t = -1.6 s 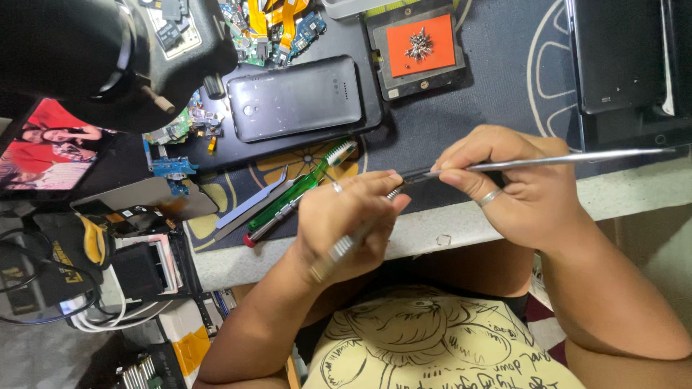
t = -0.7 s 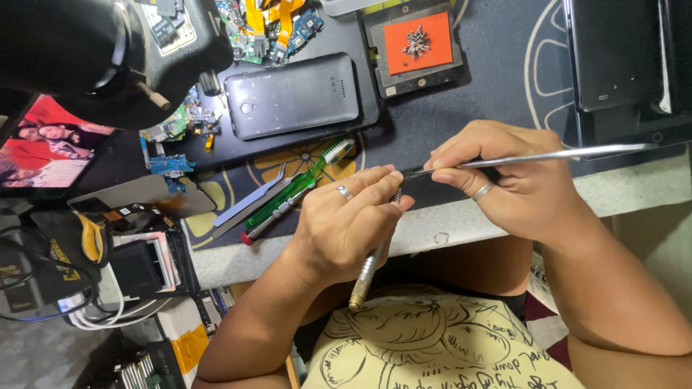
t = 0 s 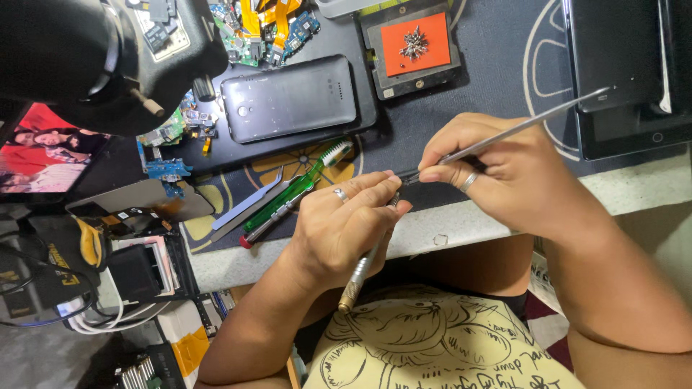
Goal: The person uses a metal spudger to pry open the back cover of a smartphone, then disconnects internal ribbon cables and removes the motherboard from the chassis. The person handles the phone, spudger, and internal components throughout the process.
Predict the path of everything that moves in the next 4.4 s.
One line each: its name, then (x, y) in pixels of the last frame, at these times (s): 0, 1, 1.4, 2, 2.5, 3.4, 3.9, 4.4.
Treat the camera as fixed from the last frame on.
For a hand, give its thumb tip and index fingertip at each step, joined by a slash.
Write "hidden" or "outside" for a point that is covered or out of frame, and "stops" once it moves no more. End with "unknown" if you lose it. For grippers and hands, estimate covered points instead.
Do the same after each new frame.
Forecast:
flat metal spudger: (506, 134) (455, 75) (475, 127) (481, 134) (530, 131) (500, 139) (493, 176) (461, 92)
metal precision knife with brass end: (368, 257) (351, 224) (341, 190) (382, 262) (383, 268) (386, 270) (388, 270) (381, 267)
left hand: (403, 200)/(389, 204) (397, 189)/(382, 192) (400, 193)/(367, 187) (412, 214)/(392, 215) stops
right hand: (427, 175)/(431, 164) (413, 148)/(419, 144) (416, 180)/(424, 174) (413, 179)/(422, 170) (442, 169)/(435, 161) (433, 173)/(434, 162) (437, 187)/(422, 185) (416, 153)/(419, 149)

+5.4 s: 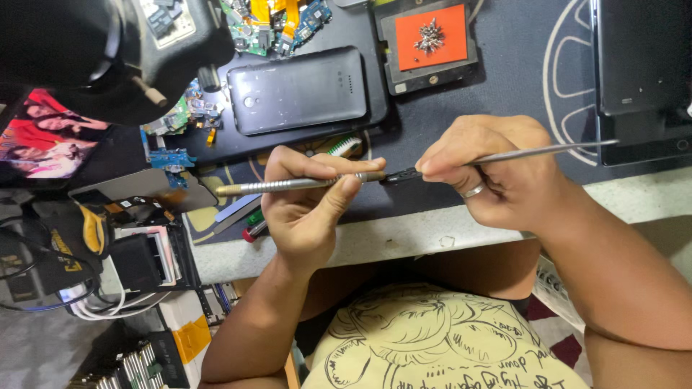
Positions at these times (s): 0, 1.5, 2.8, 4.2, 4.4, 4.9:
black smartphone without back cover: (411, 174) (413, 188) (411, 174) (415, 175) (415, 175) hidden
flat metal spudger: (510, 156) (511, 205) (521, 194) (495, 130) (495, 130) (499, 121)
metal precision knife with brass end: (303, 184) (340, 158) (328, 176) (351, 195) (336, 181) (375, 166)
left hand: (350, 179)/(326, 171) (395, 183)/(367, 173) (387, 179)/(362, 173) (397, 193)/(378, 185) (397, 184)/(369, 178) (406, 175)/(395, 169)
right hand: (429, 171)/(433, 164) (453, 182)/(434, 188) (430, 175)/(434, 171) (428, 165)/(431, 159) (424, 164)/(429, 157) (427, 158)/(429, 151)

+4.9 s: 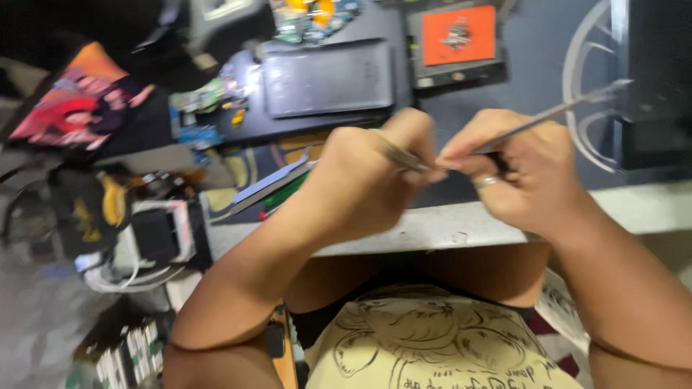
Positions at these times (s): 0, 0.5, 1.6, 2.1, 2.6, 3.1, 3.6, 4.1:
black smartphone without back cover: hidden hidden (449, 168) (449, 168) (461, 165) (474, 162) (475, 164) (457, 176)
flat metal spudger: (530, 123) (515, 93) (529, 108) (532, 110) (520, 131) (410, 157) (384, 187) (357, 176)
metal precision knife with brass end: (403, 158) (444, 196) (269, 179) (295, 162) (292, 169) stops
left hand: (433, 169)/(424, 162) (439, 184)/(452, 163) (293, 171)/(273, 166) (279, 165)/(266, 143) (518, 166)/(520, 127) (445, 169)/(427, 154) (431, 179)/(416, 176) (409, 184)/(376, 183)
right hand: (452, 155)/(456, 148) (461, 147)/(452, 137) (450, 153)/(456, 144) (452, 153)/(458, 145) (478, 180)/(461, 146) (503, 137)/(525, 126) (492, 146)/(514, 139) (445, 177)/(491, 154)

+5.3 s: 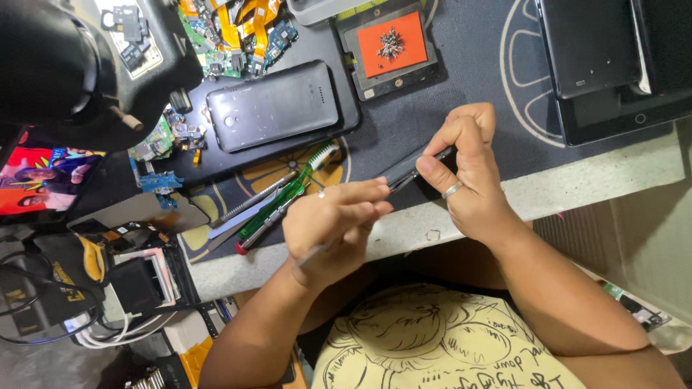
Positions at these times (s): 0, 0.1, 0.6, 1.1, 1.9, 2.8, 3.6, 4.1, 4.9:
black smartphone without back cover: (411, 173) (405, 164) (400, 158) (408, 177) (420, 171) (428, 171) (429, 166) (432, 162) (422, 165)
flat metal spudger: (335, 238) (323, 214) (300, 170) (310, 177) (326, 248) (317, 217) (339, 175) (338, 184) (311, 191)
left hand: (389, 202)/(368, 210) (353, 197)/(351, 193) (348, 156)/(324, 157) (348, 167)/(326, 168) (393, 206)/(369, 208) (371, 204)/(353, 203) (384, 186)/(363, 173) (380, 186)/(359, 174) (366, 193)/(333, 183)
right hand: (417, 160)/(431, 151) (415, 153)/(428, 142) (417, 133)/(419, 110) (409, 148)/(408, 137) (429, 161)/(435, 151) (400, 203)/(409, 185) (385, 219)/(404, 178) (384, 212)/(404, 173) (382, 220)/(400, 177)

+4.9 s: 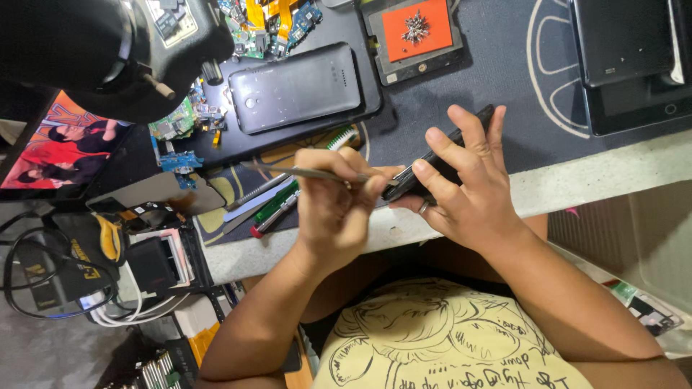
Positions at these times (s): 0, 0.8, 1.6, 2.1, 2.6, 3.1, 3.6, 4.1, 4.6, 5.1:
black smartphone without back cover: (438, 155) (436, 157) (441, 159) (440, 142) (453, 139) (450, 151) (445, 179) (455, 177) (454, 159) (451, 141)
flat metal spudger: (327, 176) (344, 262) (355, 259) (355, 207) (308, 167) (321, 192) (349, 213) (435, 254) (377, 198) (320, 205)
left hand: (380, 180)/(349, 168) (392, 205)/(377, 227) (392, 208)/(370, 224) (384, 179)/(380, 173) (381, 165)/(343, 158) (391, 177)/(353, 177) (414, 195)/(373, 185) (430, 211)/(434, 205) (426, 161)/(426, 164) (400, 168)/(365, 175)
right hand: (393, 210)/(415, 165) (395, 201)/(412, 179) (403, 201)/(401, 178) (412, 181)/(411, 153) (405, 174)/(423, 150) (410, 177)/(445, 149) (413, 171)/(472, 138) (413, 164)/(457, 126) (400, 182)/(458, 114) (396, 171)/(467, 95)

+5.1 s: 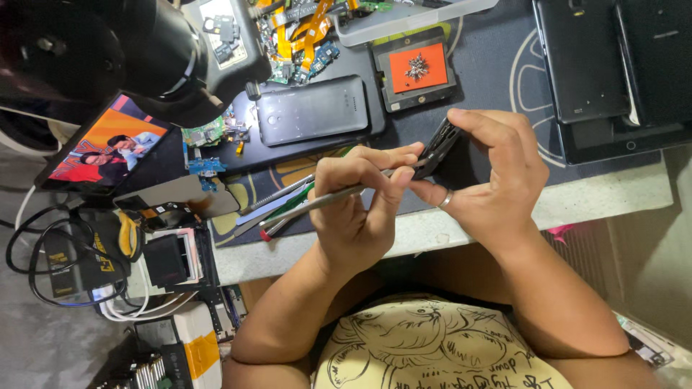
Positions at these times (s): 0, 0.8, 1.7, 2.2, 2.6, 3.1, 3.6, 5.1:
black smartphone without back cover: (446, 151) (444, 152) (437, 160) (434, 163) (440, 158) (433, 156) (438, 147) (451, 150)
flat metal spudger: (335, 197) (363, 194) (338, 188) (354, 170) (362, 194) (322, 153) (407, 240) (368, 189)
left hand: (403, 171)/(375, 173) (412, 174)/(400, 171) (407, 168)/(380, 168) (407, 168)/(389, 164) (411, 177)/(407, 179) (401, 171)/(369, 160) (420, 190)/(440, 192) (421, 166)/(409, 172)
right hand: (399, 178)/(460, 116) (402, 183)/(458, 125) (399, 185)/(454, 130) (399, 178)/(449, 128) (399, 188)/(452, 127) (403, 183)/(447, 129) (405, 178)/(451, 122) (409, 171)/(434, 133)

